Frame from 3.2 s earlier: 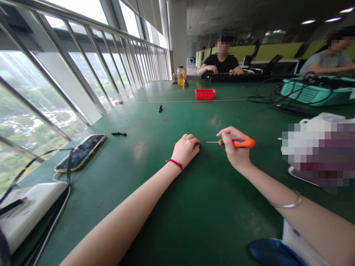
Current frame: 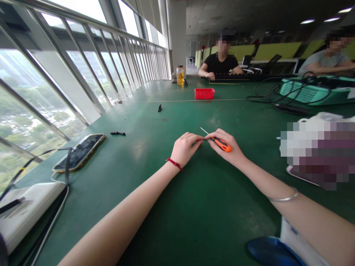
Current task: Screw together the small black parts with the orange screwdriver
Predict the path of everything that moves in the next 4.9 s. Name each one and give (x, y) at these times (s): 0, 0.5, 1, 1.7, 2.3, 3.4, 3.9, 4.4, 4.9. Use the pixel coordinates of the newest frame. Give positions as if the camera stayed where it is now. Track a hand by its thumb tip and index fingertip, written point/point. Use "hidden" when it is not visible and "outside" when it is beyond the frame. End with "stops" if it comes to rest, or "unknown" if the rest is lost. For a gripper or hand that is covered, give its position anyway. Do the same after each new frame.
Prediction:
small black part assembly: (200, 140) (200, 140) (200, 140) (200, 141) (199, 140) (188, 146) (129, 148) (131, 146) (132, 147)
left hand: (202, 141)/(204, 141) (202, 141)/(204, 141) (203, 141)/(204, 141) (200, 141)/(202, 140) (204, 143)/(204, 140) (192, 146)/(193, 145) (134, 148)/(133, 148) (131, 145)/(129, 147) (132, 147)/(129, 148)

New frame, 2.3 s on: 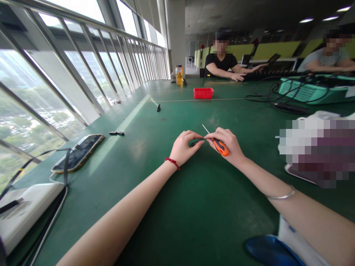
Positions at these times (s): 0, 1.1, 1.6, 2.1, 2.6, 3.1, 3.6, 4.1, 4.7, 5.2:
orange screwdriver: (217, 143) (218, 142) (217, 142) (217, 143) (217, 143) (216, 143) (216, 138) (224, 130) (224, 135) (225, 136)
small black part assembly: (197, 140) (187, 145) (128, 148) (130, 146) (131, 147) (131, 146) (154, 144) (191, 144) stops
left hand: (203, 142)/(202, 140) (191, 145)/(192, 145) (132, 148)/(131, 148) (130, 145)/(127, 147) (131, 147)/(128, 148) (132, 147)/(128, 148) (158, 144)/(158, 144) (193, 144)/(195, 144) stops
right hand: (209, 141)/(205, 140) (213, 143)/(207, 141) (211, 143)/(206, 142) (211, 143)/(206, 142) (211, 144)/(206, 143) (211, 144)/(206, 142) (212, 141)/(206, 134) (214, 134)/(214, 134) (212, 135)/(216, 139) (213, 135)/(216, 139)

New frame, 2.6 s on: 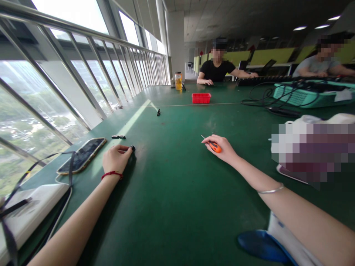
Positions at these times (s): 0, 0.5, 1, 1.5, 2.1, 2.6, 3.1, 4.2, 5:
orange screwdriver: (213, 146) (213, 145) (212, 141) (218, 133) (218, 138) (220, 139) (219, 140) stops
small black part assembly: (132, 149) (132, 149) (154, 147) (189, 146) (190, 147) stops
left hand: (133, 149)/(129, 151) (133, 150)/(130, 150) (158, 146)/(158, 147) (191, 146)/(193, 147) (192, 147)/(194, 147) stops
right hand: (208, 146)/(203, 145) (207, 146)/(203, 145) (208, 143)/(203, 137) (210, 137)/(210, 137) (208, 138)/(211, 142) stops

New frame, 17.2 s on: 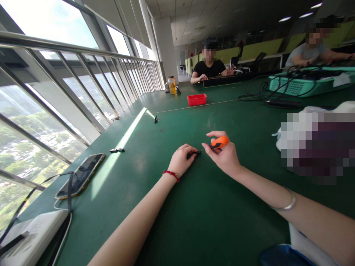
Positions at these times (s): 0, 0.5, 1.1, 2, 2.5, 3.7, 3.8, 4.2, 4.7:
right hand: (205, 146)/(208, 138) (205, 146)/(207, 139) (205, 145)/(211, 144) (209, 147)/(210, 138) (209, 147)/(211, 137) (204, 149)/(210, 149) (205, 150)/(210, 149) (203, 150)/(208, 150) (203, 153)/(206, 144)

